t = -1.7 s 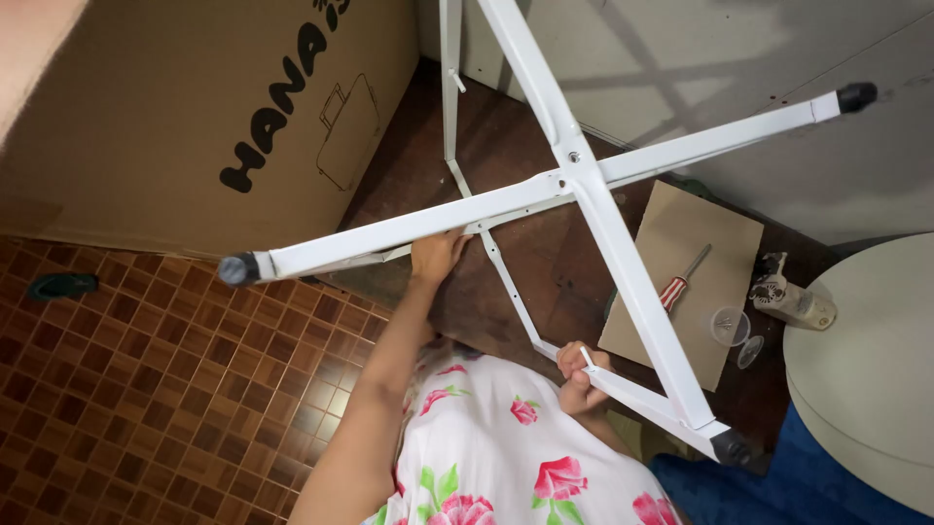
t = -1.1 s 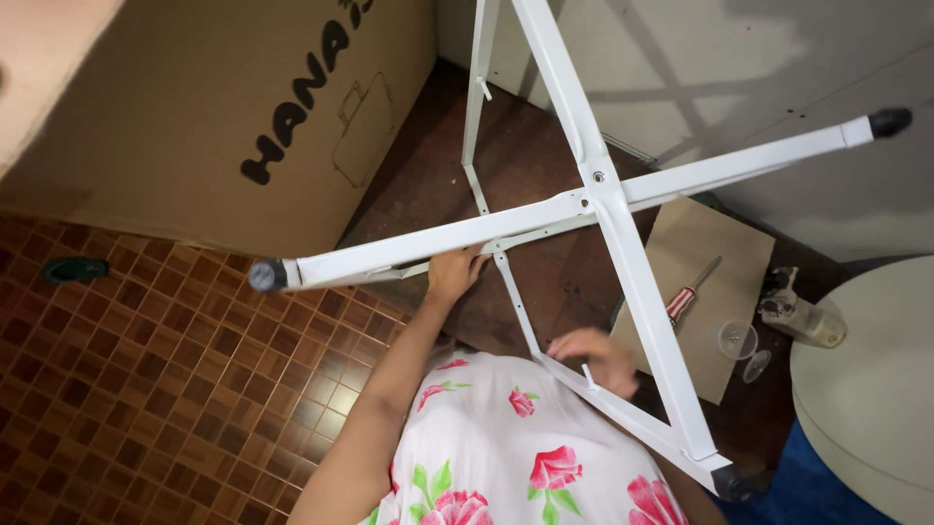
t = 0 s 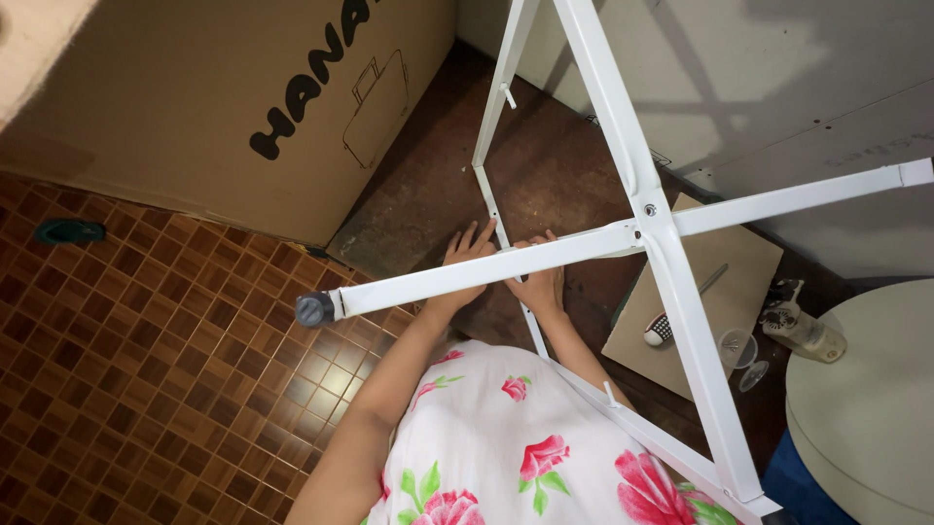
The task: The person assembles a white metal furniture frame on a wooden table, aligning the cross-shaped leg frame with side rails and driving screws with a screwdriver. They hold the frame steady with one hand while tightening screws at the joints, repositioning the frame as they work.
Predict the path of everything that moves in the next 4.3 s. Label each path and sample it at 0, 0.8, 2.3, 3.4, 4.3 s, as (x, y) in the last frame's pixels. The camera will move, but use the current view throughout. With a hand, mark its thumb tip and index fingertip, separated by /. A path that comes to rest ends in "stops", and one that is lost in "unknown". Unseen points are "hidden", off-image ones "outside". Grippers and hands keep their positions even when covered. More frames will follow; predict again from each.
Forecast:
white metal cross-leg frame: (639, 230) (641, 234) (623, 232) (615, 224) (610, 217)
left hand: (488, 262)/(487, 256) (494, 266)/(488, 263) (501, 285)/(513, 257) (495, 288)/(500, 263) (492, 291)/(507, 261)
right hand: (505, 267)/(515, 244) (509, 258)/(519, 256) (601, 235)/(646, 220) (635, 230)/(649, 233) (637, 227)/(641, 230)

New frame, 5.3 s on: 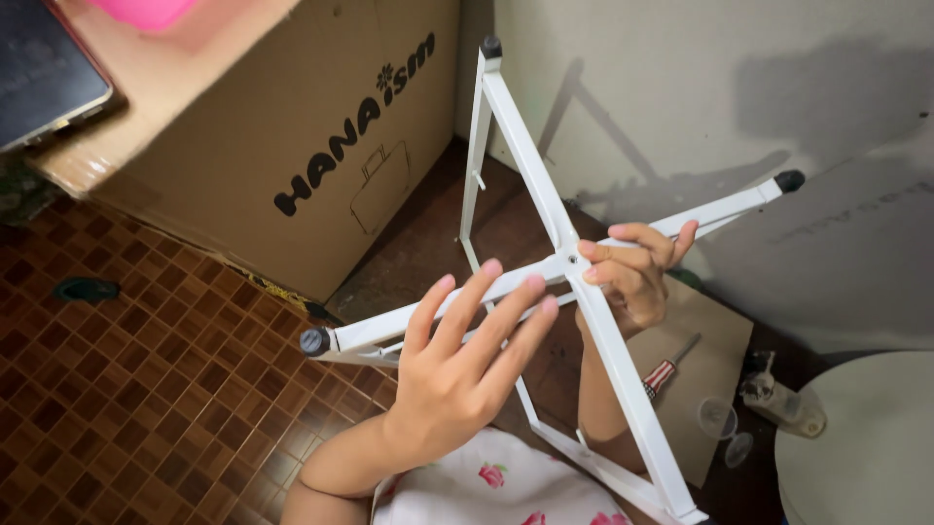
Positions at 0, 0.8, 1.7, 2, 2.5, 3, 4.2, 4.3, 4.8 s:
white metal cross-leg frame: (572, 265) (572, 256) (568, 270) (556, 267) (572, 277) (589, 288) (596, 262) (591, 260) (584, 257)
left hand: (513, 337)/(541, 302) (538, 286)/(555, 241) (538, 279)/(563, 246) (532, 265)/(543, 253) (553, 264)/(561, 269) (559, 287)/(567, 273) (551, 294)/(570, 243) (555, 290)/(572, 239) (547, 288)/(572, 237)
right hand: (583, 270)/(591, 274) (579, 276)/(583, 277) (660, 379)/(670, 360) (717, 434)/(727, 426) (692, 411)/(689, 404) (695, 414)/(701, 406) (635, 286)/(626, 273) (619, 290)/(616, 272) (568, 302)/(598, 285)

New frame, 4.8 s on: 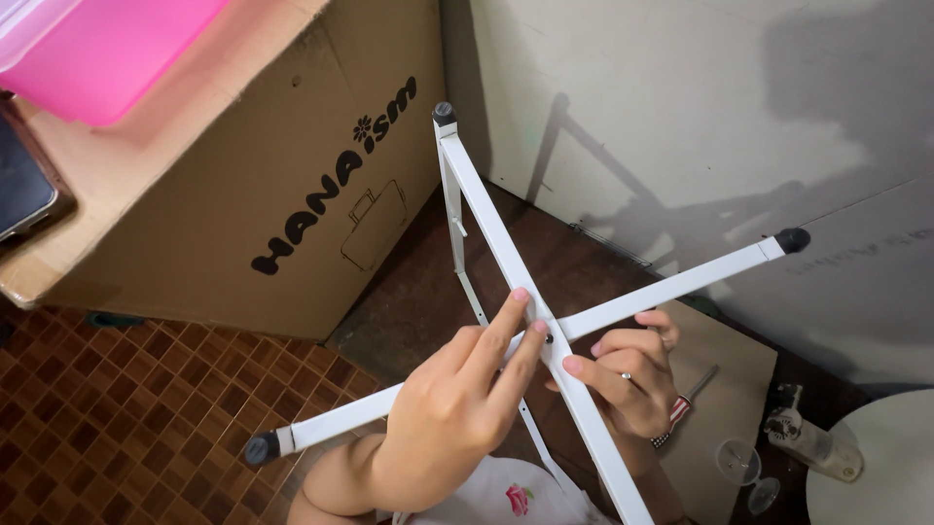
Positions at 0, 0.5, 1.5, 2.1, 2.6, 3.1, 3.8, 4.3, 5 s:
white metal cross-leg frame: (552, 332) (550, 327) (553, 330) (552, 329) (555, 331) (550, 330) (550, 337) (547, 339) (532, 325)
small metal screw: hidden hidden hidden hidden (550, 339) (546, 336) (542, 338) (536, 329) (522, 308)
left hand: (510, 368)/(531, 321) (510, 360)/(524, 311) (516, 353)/(526, 310) (509, 357)/(524, 310) (511, 355)/(527, 310) (508, 349)/(521, 308) (508, 345)/(520, 313) (514, 332)/(514, 308) (522, 305)/(500, 300)
right hand: (541, 371)/(567, 361) (542, 375)/(567, 353) (550, 341)/(554, 329) (558, 349)/(547, 335) (556, 347)/(564, 332) (557, 339)/(573, 339) (625, 339)/(564, 305) (665, 383)/(627, 341) (796, 477)/(802, 467)

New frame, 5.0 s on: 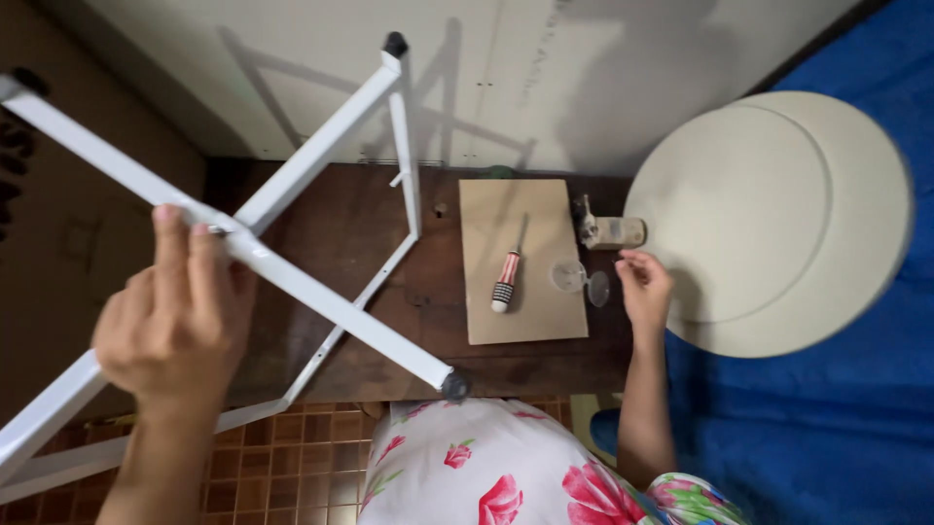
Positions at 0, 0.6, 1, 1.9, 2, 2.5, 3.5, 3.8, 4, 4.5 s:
small metal nut: hidden hidden hidden (216, 242) (216, 238) (220, 235) (228, 229) (228, 224) (225, 226) (224, 231)
left hand: (207, 225)/(191, 235) (214, 211)/(188, 219) (216, 234)/(191, 217) (209, 251)/(189, 242) stops
right hand: (617, 261)/(618, 252) (551, 273)/(550, 270) (558, 255)/(563, 250) (221, 233)/(189, 208) (223, 230)/(188, 206) (226, 242)/(208, 229) (270, 235)/(224, 217) (276, 230)/(227, 211) (277, 232)/(233, 214) (271, 227)/(240, 206)

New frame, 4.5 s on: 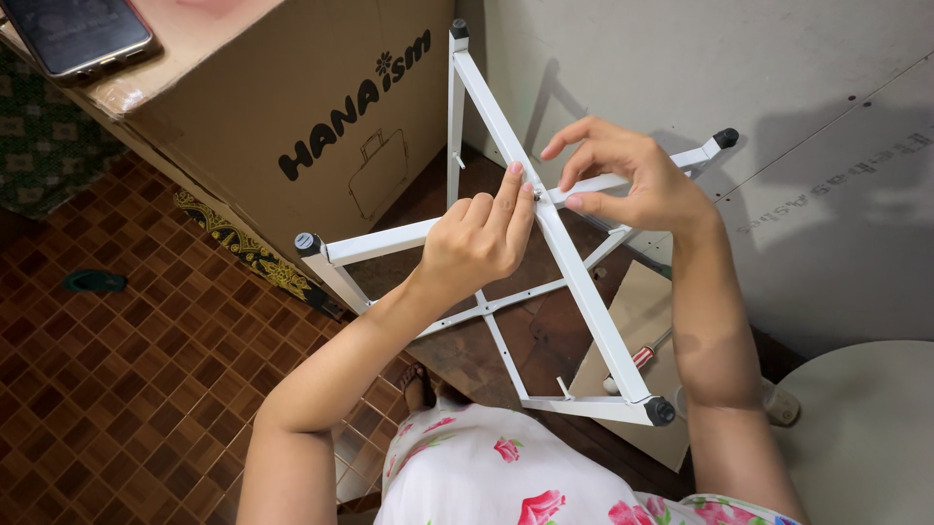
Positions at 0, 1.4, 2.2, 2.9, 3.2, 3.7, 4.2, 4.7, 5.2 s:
white metal cross-leg frame: (544, 210) (543, 210) (545, 213) (538, 206) (538, 206) (507, 190) (485, 219) (570, 267) (589, 229)
left hand: (516, 196)/(514, 181) (513, 197)/(517, 174) (515, 197)/(528, 181) (522, 201)/(523, 181) (520, 196)/(520, 175) (465, 140)/(459, 108) (432, 116)/(416, 87) (395, 179)/(401, 189) (471, 258)/(478, 273)
right hand: (569, 208)/(560, 183) (564, 209)/(543, 177) (568, 197)/(554, 173) (618, 253)/(619, 238) (581, 322)/(581, 308) (547, 374)/(551, 344) (575, 339)/(575, 319) (752, 377)/(767, 359) (686, 207)/(709, 159)

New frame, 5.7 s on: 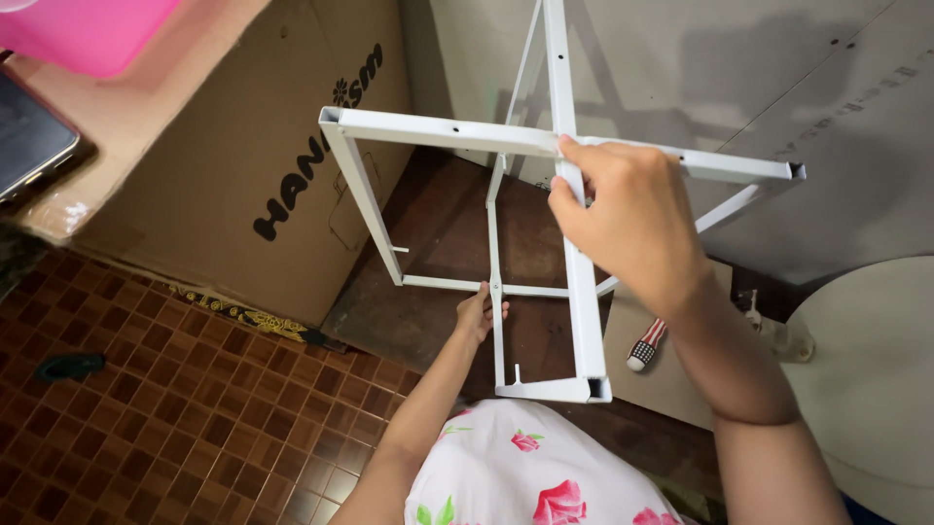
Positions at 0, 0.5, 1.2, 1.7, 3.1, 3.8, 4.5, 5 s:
white metal cross-leg frame: (547, 211) (557, 210) (592, 227) (616, 241) (623, 233) (619, 230) (631, 232) (634, 236)
screwdriver with stars-and-stripes handle: (654, 334) (654, 334) (639, 343) (703, 368) (521, 272) (522, 269) (505, 252) (504, 251)
left hand: (485, 282)/(498, 291) (500, 291)/(502, 290) (501, 295)/(505, 294) stops
right hand: (556, 178)/(558, 139) (581, 183)/(596, 128) (630, 346)/(651, 331) (714, 366)/(738, 374) (532, 282)/(548, 259) (528, 278)/(542, 253) (518, 255)/(523, 235) (517, 256)/(518, 235)

